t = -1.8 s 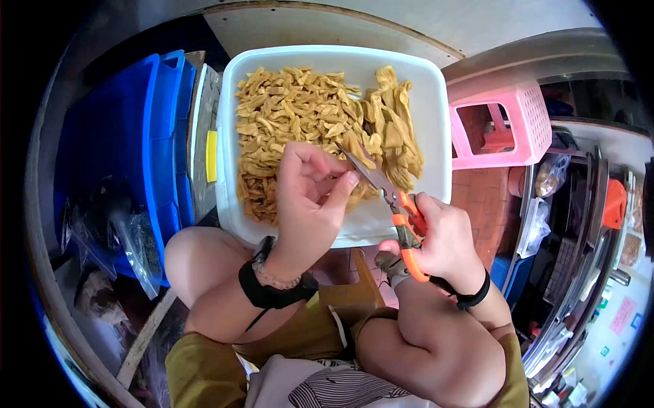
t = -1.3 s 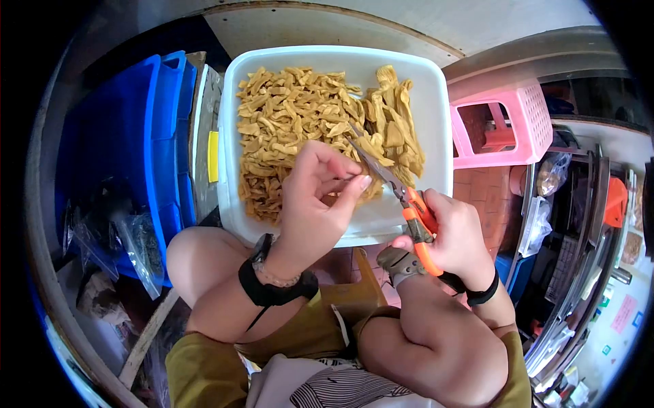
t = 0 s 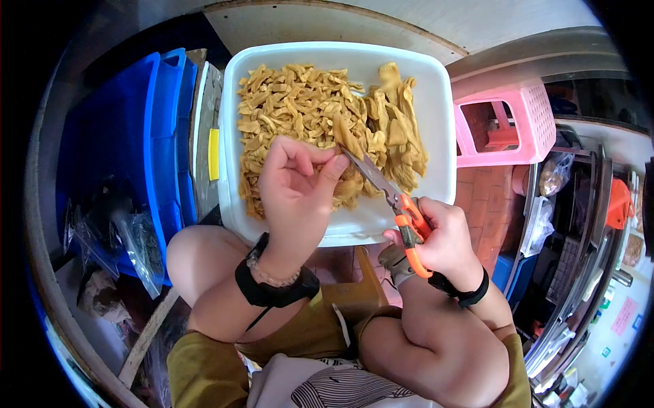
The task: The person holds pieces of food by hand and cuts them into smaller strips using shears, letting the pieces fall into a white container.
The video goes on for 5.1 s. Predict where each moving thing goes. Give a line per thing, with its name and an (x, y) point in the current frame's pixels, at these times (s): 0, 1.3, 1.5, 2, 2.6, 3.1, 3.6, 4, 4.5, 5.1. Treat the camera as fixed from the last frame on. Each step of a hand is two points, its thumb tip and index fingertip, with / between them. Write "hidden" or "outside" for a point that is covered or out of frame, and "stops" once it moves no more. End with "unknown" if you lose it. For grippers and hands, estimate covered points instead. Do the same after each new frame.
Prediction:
orange-handled shears: (399, 202) (399, 195) (404, 190) (413, 191) (396, 207) (432, 201) (425, 208) (425, 207) (406, 205) (405, 204)
long tan strip of food: (348, 163) (368, 184) (361, 176) (356, 166) (336, 157) (371, 147) (360, 176) (363, 161) (347, 164) (365, 183)
left hand: (343, 160)/(312, 164) (365, 172)/(340, 175) (360, 165)/(334, 167) (353, 161)/(324, 164) (333, 152)/(302, 159) (358, 164)/(351, 144) (381, 186)/(394, 158) (371, 175)/(371, 159) (336, 152)/(351, 161) (357, 166)/(372, 178)
right hand: (390, 235)/(413, 217) (379, 233)/(412, 215) (390, 224)/(426, 220) (396, 225)/(432, 222) (385, 250)/(419, 229) (410, 242)/(441, 227) (411, 242)/(438, 224) (406, 240)/(433, 226) (390, 244)/(419, 226) (383, 243)/(405, 211)

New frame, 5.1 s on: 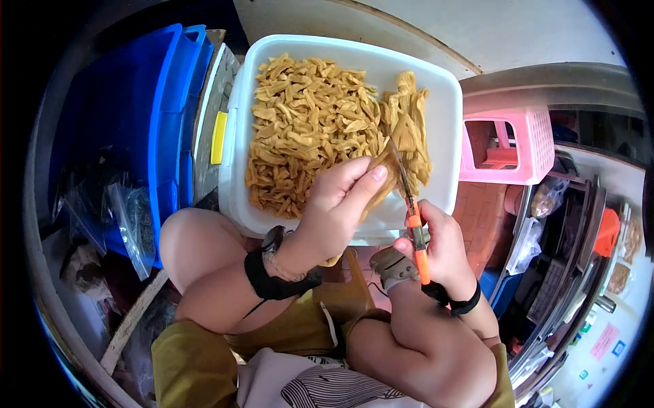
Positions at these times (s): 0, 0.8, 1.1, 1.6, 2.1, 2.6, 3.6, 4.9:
orange-handled shears: (412, 209) (405, 210) (413, 213) (404, 209) (414, 203) (429, 201) (405, 208) (419, 209)
long tan strip of food: (380, 184) (369, 182) (387, 168) (377, 158) (386, 184) (380, 162) (361, 149) (376, 157)
left hand: (376, 166)/(386, 180) (372, 156)/(385, 169) (383, 170)/(396, 174) (378, 162)/(392, 168) (383, 175)/(391, 185) (374, 160)/(386, 166) (358, 146)/(372, 148) (374, 153)/(367, 159)
right hand: (388, 245)/(411, 216) (388, 243)/(427, 224) (390, 247)/(436, 234) (383, 250)/(424, 241) (387, 246)/(428, 228) (399, 242)/(430, 219) (386, 243)/(425, 235) (399, 241)/(435, 239)

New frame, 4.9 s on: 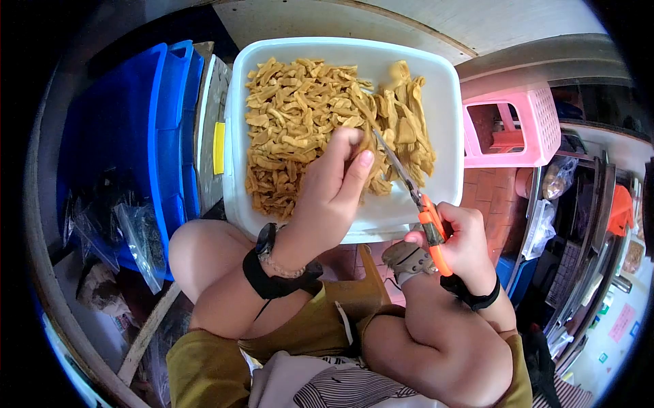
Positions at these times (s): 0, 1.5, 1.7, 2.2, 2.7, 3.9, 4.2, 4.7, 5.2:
orange-handled shears: (422, 202) (418, 200) (417, 198) (426, 194) (412, 198) (410, 208) (411, 206) (413, 202) (431, 201)
long tan strip of food: (370, 153) (363, 188) (378, 191) (367, 168) (369, 179) (373, 196) (377, 198) (371, 200) (359, 172)
left hand: (367, 150)/(361, 156) (374, 152)/(365, 148) (388, 168)/(380, 165) (373, 154)/(367, 142) (368, 151)/(364, 136) (374, 160)/(367, 159) (381, 164)/(373, 165) (382, 164)/(374, 162) (360, 140)/(354, 136)
right hand: (403, 237)/(442, 232) (402, 236)/(437, 223) (394, 237)/(431, 211) (404, 232)/(432, 219) (398, 240)/(427, 214) (386, 242)/(426, 187) (387, 245)/(428, 201) (391, 237)/(436, 200) (409, 233)/(453, 203)

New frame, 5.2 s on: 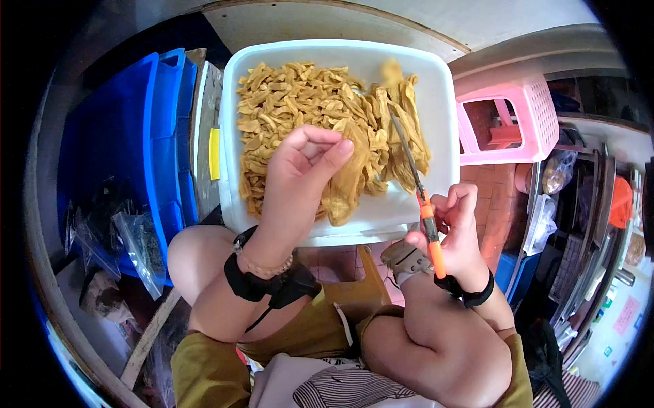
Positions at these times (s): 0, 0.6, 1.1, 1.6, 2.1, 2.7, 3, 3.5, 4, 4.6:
orange-handled shears: (424, 201) (403, 202) (411, 197) (417, 196) (419, 195) (411, 205) (409, 204) (411, 203) (410, 200) (410, 206)
long tan strip of food: (347, 175) (362, 190) (370, 181) (369, 178) (361, 176) (359, 182) (366, 195) (354, 190) (369, 175) (354, 177)
left hand: (347, 143)/(342, 139) (365, 163)/(356, 159) (366, 165)/(360, 137) (365, 169)/(366, 148) (362, 163)/(360, 140) (353, 159)/(344, 132) (367, 173)/(352, 137) (361, 162)/(334, 130) (371, 177)/(344, 134) (352, 153)/(319, 124)
right hand: (402, 234)/(446, 203) (381, 241)/(425, 194) (391, 233)/(435, 201) (399, 235)/(443, 195) (400, 227)/(443, 204) (396, 251)/(442, 202) (391, 249)/(435, 196) (401, 235)/(448, 209) (398, 236)/(438, 197) (394, 258)/(436, 203)

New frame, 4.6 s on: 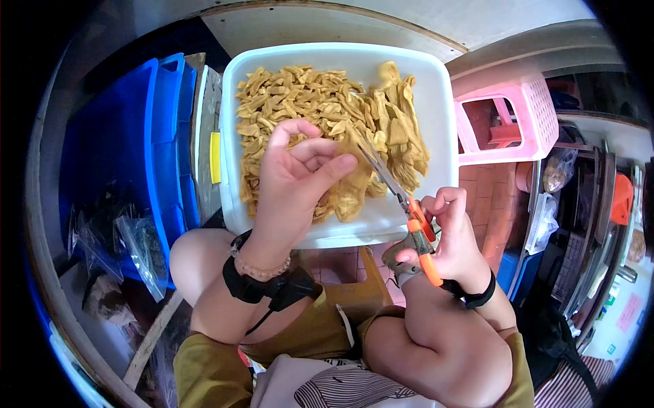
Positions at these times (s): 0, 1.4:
left hand: (349, 155)/(316, 128) (356, 155)/(375, 162)
right hand: (393, 259)/(434, 204) (398, 245)/(440, 210)

